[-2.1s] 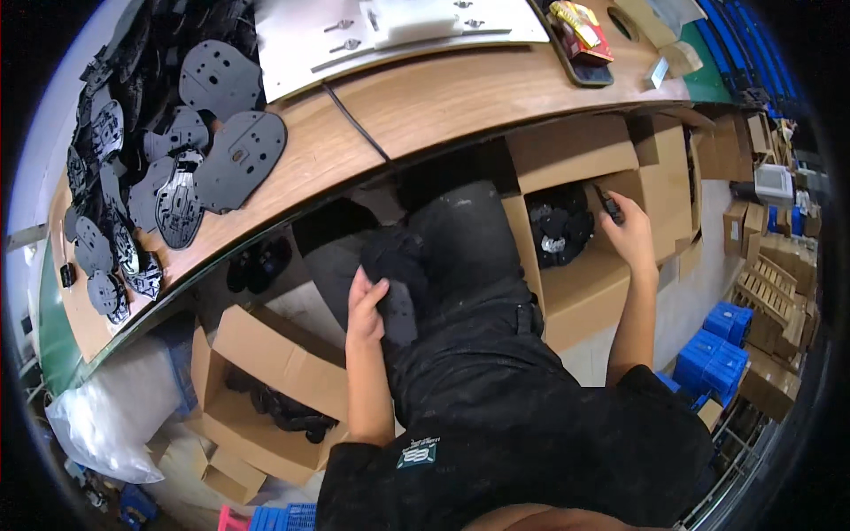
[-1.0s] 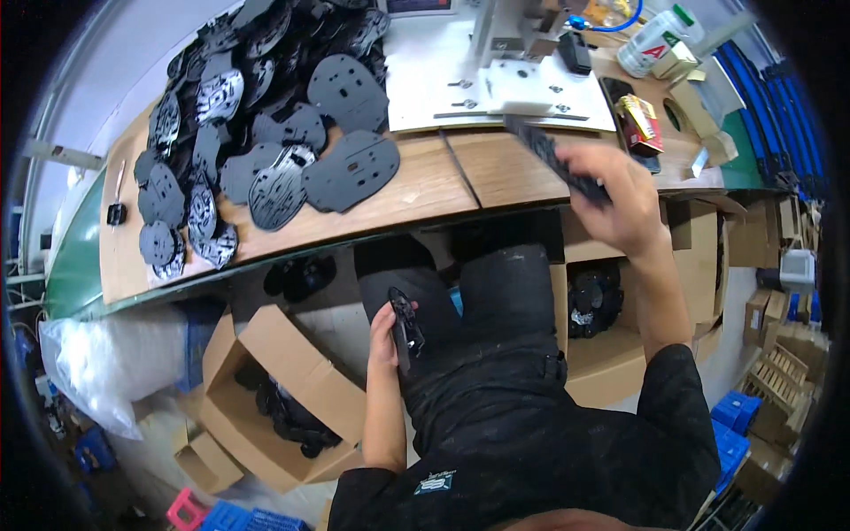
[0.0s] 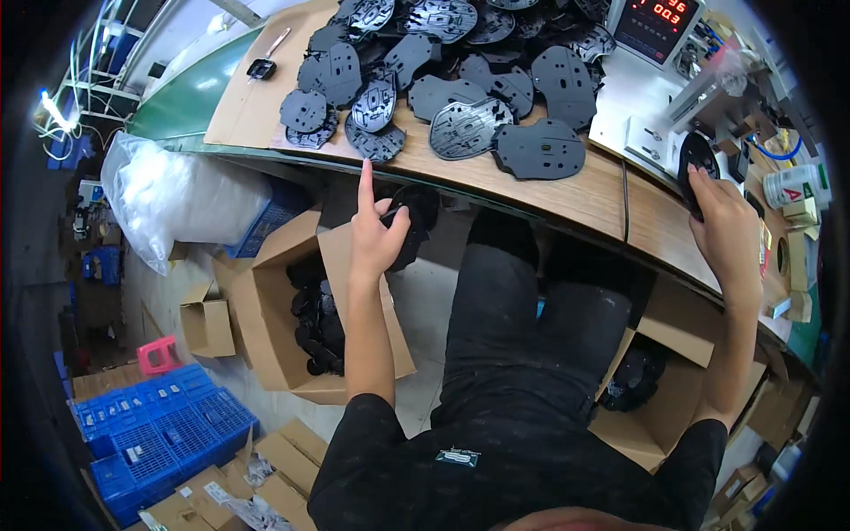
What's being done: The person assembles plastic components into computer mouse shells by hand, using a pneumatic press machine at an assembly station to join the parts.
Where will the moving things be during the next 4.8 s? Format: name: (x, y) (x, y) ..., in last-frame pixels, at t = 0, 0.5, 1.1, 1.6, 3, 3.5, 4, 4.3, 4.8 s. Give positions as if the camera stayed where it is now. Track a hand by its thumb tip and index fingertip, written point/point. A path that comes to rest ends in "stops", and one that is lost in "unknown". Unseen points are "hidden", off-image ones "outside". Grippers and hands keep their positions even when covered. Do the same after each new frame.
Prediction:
black plastic mouse shell: (405, 228) (403, 228) (404, 228) (404, 227) (596, 320) (603, 308) (701, 173) (690, 175) (686, 172)
black plastic mouse shell: (396, 240) (394, 241) (395, 241) (395, 239) (567, 339) (532, 309) (508, 298) stops
left hand: (401, 213)/(364, 163) (398, 211)/(359, 165) (396, 209)/(361, 158) (395, 209)/(361, 159) (579, 302)/(589, 286) (521, 284)/(529, 273) (497, 282)/(501, 267) (492, 279)/(494, 263) (489, 278)/(495, 264)
right hand: (701, 215)/(693, 168) (701, 214)/(694, 167) (701, 213)/(694, 167) (702, 213)/(694, 167) (651, 369)/(671, 341) (613, 325)/(616, 307) (704, 199)/(708, 177) (695, 201)/(691, 175) (686, 196)/(686, 172)

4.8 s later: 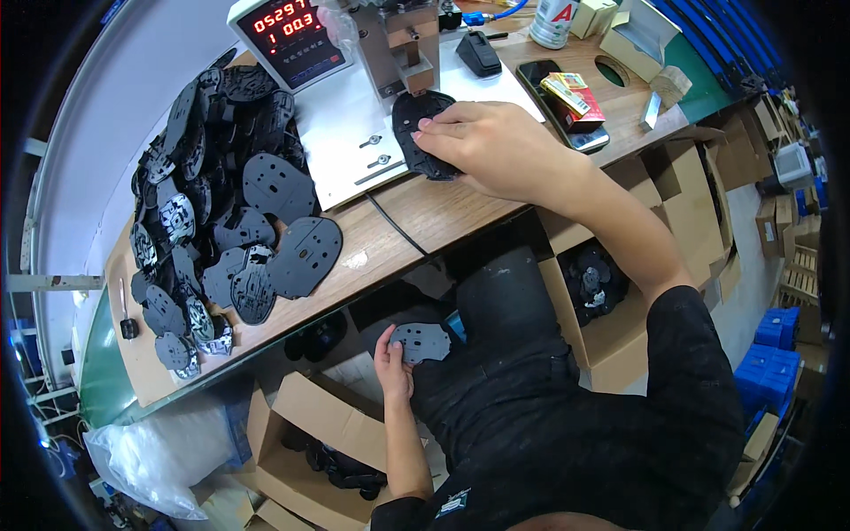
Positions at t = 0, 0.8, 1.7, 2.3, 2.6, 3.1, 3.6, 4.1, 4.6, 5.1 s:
black plastic mouse shell: (428, 134) (429, 132) (425, 129) (423, 134) (420, 137) (425, 125) (635, 263) hidden hidden hidden
black plastic mouse shell: (420, 342) (435, 368) (417, 365) (402, 296) (401, 233) (392, 212) (426, 136) (413, 136) (444, 123) (446, 125)
left hand: (396, 342)/(392, 327) (444, 373)/(447, 359) (418, 368)/(416, 358) (377, 326)/(385, 315) (377, 270)/(396, 249) (375, 237)/(383, 228) (402, 176)/(421, 150) (397, 175)/(417, 147) (284, 265)/(277, 251) (169, 336)/(166, 354)
right hand: (448, 153)/(428, 134) (449, 154)/(425, 132) (446, 150)/(424, 127) (450, 157)/(425, 138) (438, 166)/(425, 149) (450, 159)/(432, 134) (627, 264)/(628, 250) (528, 204)/(518, 153) (477, 146)/(438, 118) (478, 148)/(445, 120)

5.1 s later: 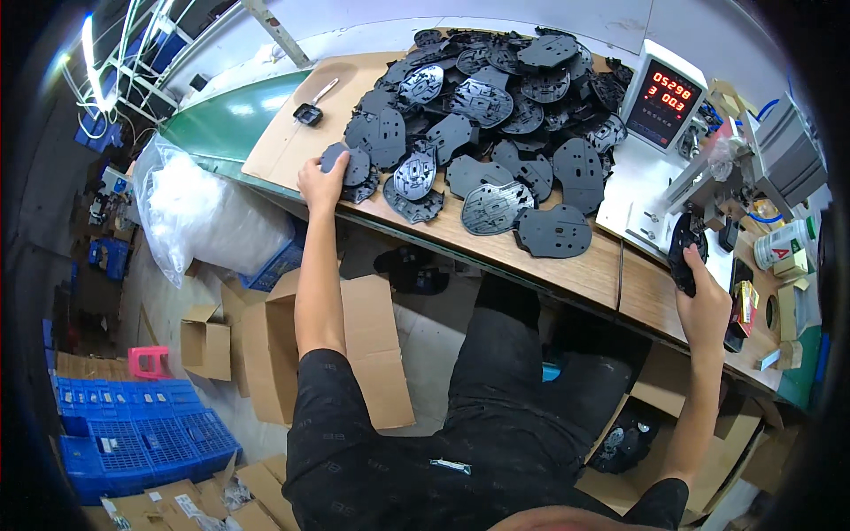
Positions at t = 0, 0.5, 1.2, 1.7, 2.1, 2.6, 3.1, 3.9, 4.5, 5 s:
black plastic mouse shell: (687, 252) (690, 255) (689, 248) (665, 442) hidden hidden hidden hidden hidden hidden
black plastic mouse shell: (347, 163) (322, 139) (653, 247) (689, 249) (686, 251) (686, 272) (687, 282) (684, 248) (705, 303) (652, 459)
black plastic mouse shell: (360, 186) (360, 186) (360, 186) (360, 186) (360, 186) (360, 186) (344, 181) (357, 199) (602, 229) (680, 274)
left hand: (345, 155)/(321, 161) (303, 145)/(289, 141) (619, 258)/(624, 261) (661, 266)/(668, 267) (658, 265)/(664, 266) (512, 209)/(524, 198) (364, 205)/(355, 175) (358, 219)/(356, 194) (566, 240)/(591, 233) (655, 289)/(676, 288)
right hand: (687, 283)/(691, 250) (685, 290)/(690, 254) (688, 283)/(694, 258) (665, 446)/(680, 436) (687, 335)/(712, 305) (688, 308)/(693, 269) (687, 312)/(693, 287) (683, 284)/(684, 257) (694, 322)/(710, 299) (645, 463)/(661, 457)

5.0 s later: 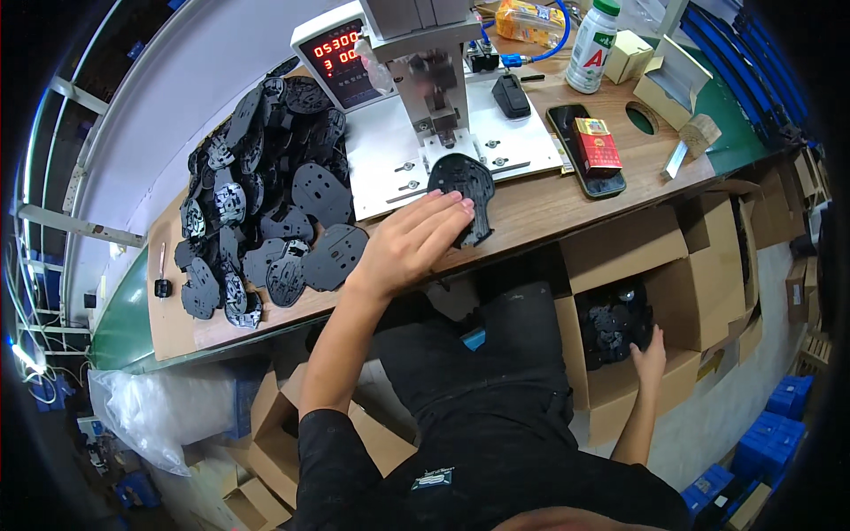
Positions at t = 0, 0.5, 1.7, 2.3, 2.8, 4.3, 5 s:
black plastic mouse shell: (461, 196) (458, 167) (468, 164) (462, 167) (473, 162) (566, 330) (551, 350)
black plastic mouse shell: (244, 311) (244, 311) (244, 311) (260, 317) (244, 318) (460, 164) (458, 168)
left hand: (451, 229)/(469, 211) (452, 199)/(468, 176) (405, 245)/(411, 221) (282, 332)/(258, 317) (249, 323)/(239, 310) (446, 191)/(462, 170) (437, 195)/(462, 173)
right hand: (639, 337)/(650, 319) (554, 255)/(551, 239) (501, 189)/(474, 158) (502, 187)/(470, 157) (509, 186)/(478, 155) (569, 341)/(571, 325) (545, 336)/(542, 328)

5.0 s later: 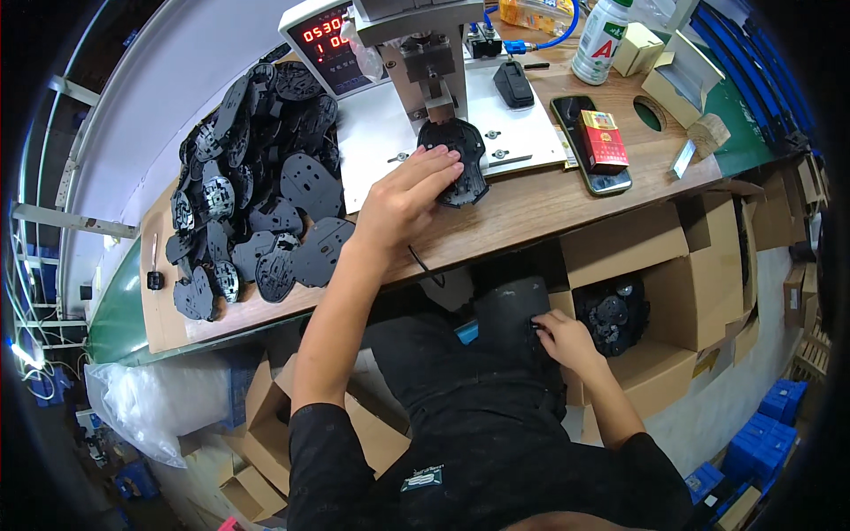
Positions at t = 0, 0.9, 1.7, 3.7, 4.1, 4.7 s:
left hand: (430, 189)/(457, 166) (432, 189)/(457, 167) (433, 201)/(454, 169) (493, 324)/(496, 317) (496, 332)/(497, 324) (503, 325)/(505, 320)
right hand: (540, 333)/(538, 324) (537, 329)/(543, 328) (541, 334)/(543, 327) (602, 37)/(595, 18) (590, 22)/(584, 21) (638, 39)/(631, 36)

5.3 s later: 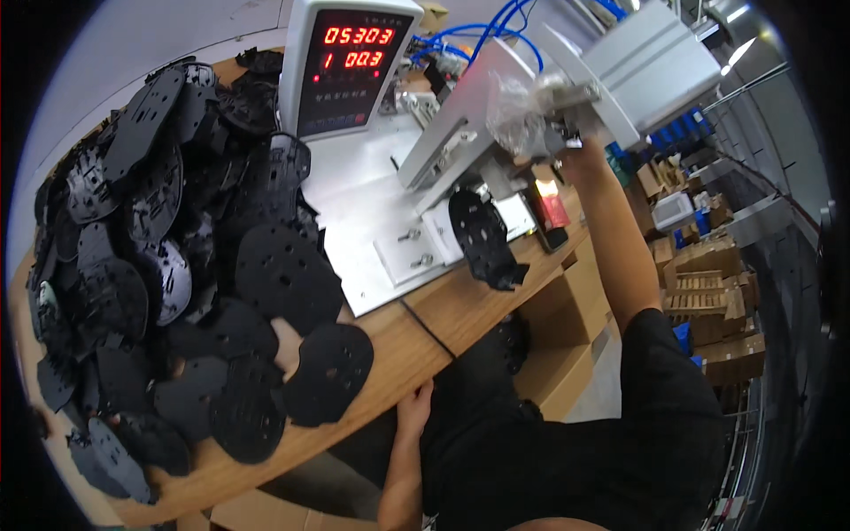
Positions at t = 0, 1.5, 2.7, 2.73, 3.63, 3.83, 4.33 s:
black plastic mouse shell: (483, 239) (527, 344) hidden hidden hidden hidden hidden
black plastic mouse shell: (327, 373) (327, 373) (343, 395) (358, 402) (476, 219) (475, 224) (464, 225)
black plastic mouse shell: (247, 412) (247, 412) (269, 405) (276, 408) (290, 419) (319, 418) (321, 419)
left hand: (428, 382)/(423, 369) (656, 508)/(663, 416) (305, 424)/(264, 396) (308, 424)/(270, 397) (295, 442)/(298, 413) (315, 440)/(330, 413) (331, 443)/(339, 416)
right hand: (568, 112)/(554, 106) (536, 345)/(538, 331) (367, 398)/(306, 366) (377, 400)/(322, 369) (487, 244)/(481, 225) (485, 247)/(478, 230) (484, 252)/(470, 237)

